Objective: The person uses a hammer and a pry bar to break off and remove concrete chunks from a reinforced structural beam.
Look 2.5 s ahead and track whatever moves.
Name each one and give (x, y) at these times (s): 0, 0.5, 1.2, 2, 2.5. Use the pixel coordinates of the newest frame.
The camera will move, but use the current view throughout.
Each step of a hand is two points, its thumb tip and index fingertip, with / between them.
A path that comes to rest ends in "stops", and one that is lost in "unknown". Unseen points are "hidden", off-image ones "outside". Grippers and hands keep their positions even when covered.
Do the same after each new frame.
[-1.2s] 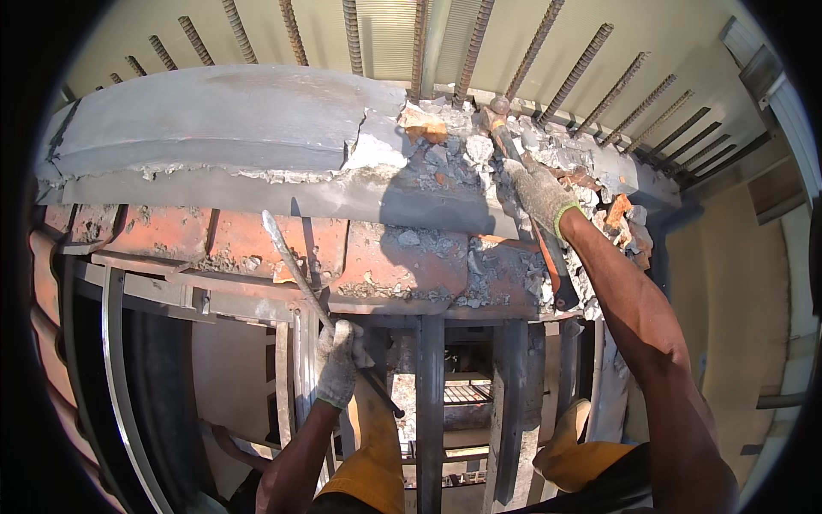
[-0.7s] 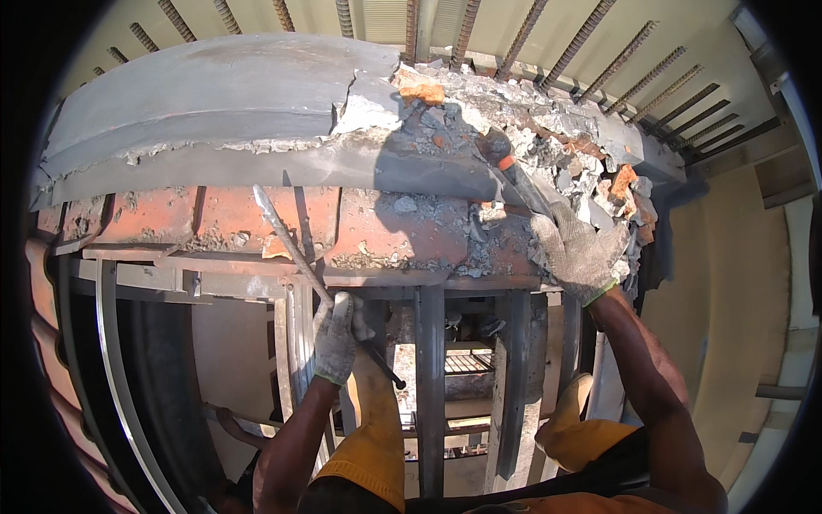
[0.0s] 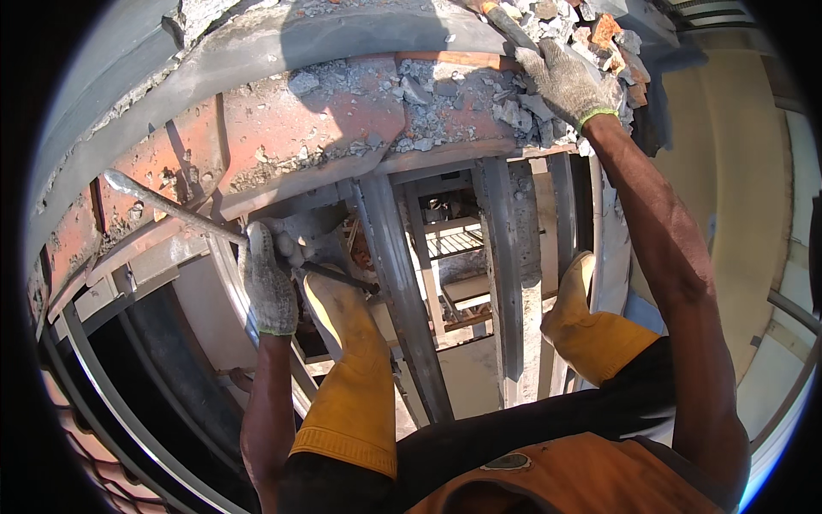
hammer with orange and black handle: (533, 54) (650, 241) (600, 250) (608, 266) (651, 180)
steel pry bar: (238, 239) (236, 247) (241, 212) (284, 212) (271, 233)
left hand: (257, 223)/(278, 227) (260, 240)/(281, 252) (298, 226)/(313, 240) (318, 224)/(333, 248) (319, 226)/(337, 247)
right hand: (523, 56)/(542, 52) (649, 262)/(665, 238) (603, 271)/(611, 259) (612, 289)/(623, 281) (652, 233)/(661, 231)

